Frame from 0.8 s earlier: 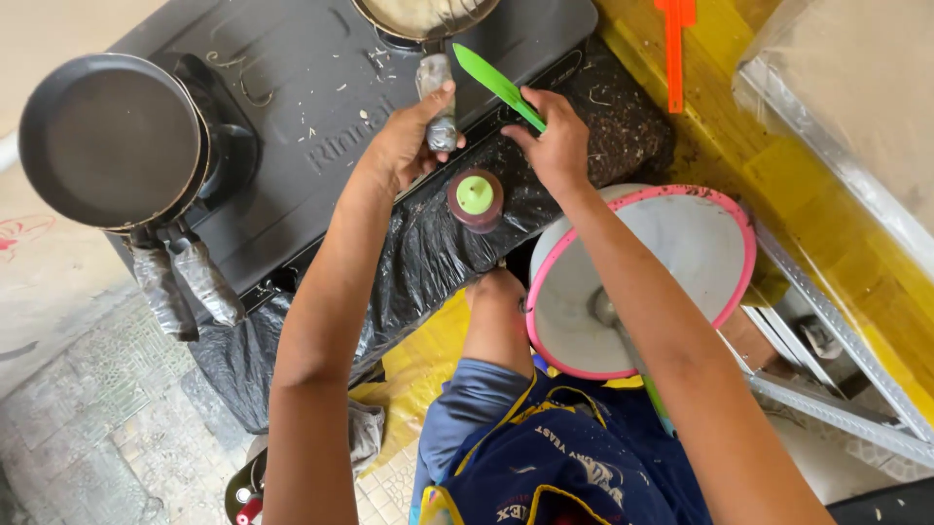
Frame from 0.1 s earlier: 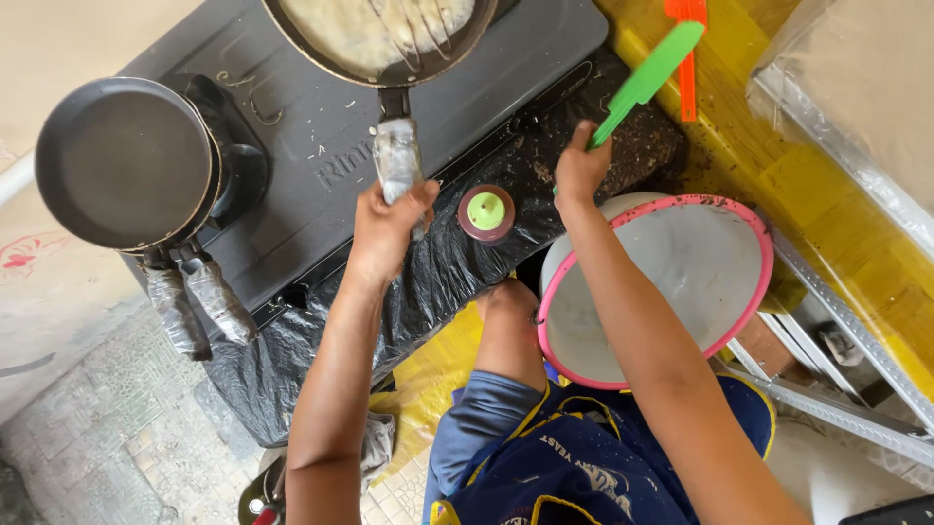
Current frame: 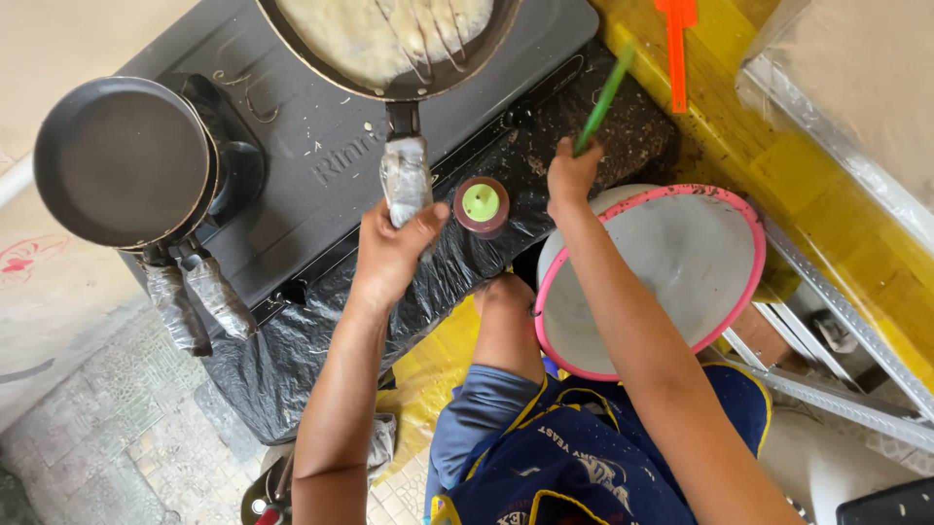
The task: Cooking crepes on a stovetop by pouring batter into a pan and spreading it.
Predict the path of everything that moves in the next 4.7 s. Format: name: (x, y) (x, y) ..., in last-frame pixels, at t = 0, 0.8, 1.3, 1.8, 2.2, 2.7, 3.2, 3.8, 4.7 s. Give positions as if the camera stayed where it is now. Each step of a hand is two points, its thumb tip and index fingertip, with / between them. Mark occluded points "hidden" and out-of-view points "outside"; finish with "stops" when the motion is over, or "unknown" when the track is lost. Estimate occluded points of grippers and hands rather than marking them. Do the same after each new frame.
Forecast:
frying pan with wrapped handle: (390, 35) outside outside outside (812, 162) (325, 114) (438, 117) (841, 377) outside
green plastic spatula: (604, 99) (579, 128) (579, 128) (579, 128) (579, 128) (577, 119) (595, 94) (840, 414) outside
crepe with chocolate drizzle: (387, 32) outside outside outside stops
left hand: (447, 205)/(437, 216) (776, 397)/(729, 418) (718, 390)/(688, 400) (728, 391)/(697, 400) (822, 386)/(771, 308) (449, 328)/(437, 305) (466, 304)/(466, 305) (718, 440)/(689, 438) outside
right hand: (562, 138)/(587, 136) outside outside outside (865, 327)/(753, 332) (584, 174)/(585, 153) (604, 129)/(611, 100) (822, 477)/(805, 468) outside

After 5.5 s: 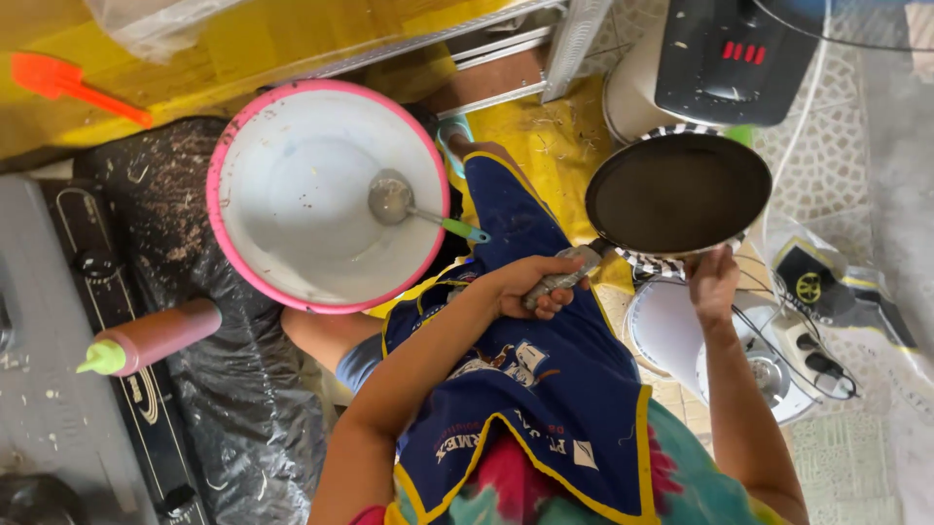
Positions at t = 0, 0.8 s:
frying pan with wrapped handle: (679, 194) outside
green plastic spatula: (738, 137) (368, 127)
left hand: (580, 260)/(584, 284) outside/(7, 415)
right hand: (731, 238)/(697, 254) (410, 166)/(411, 165)

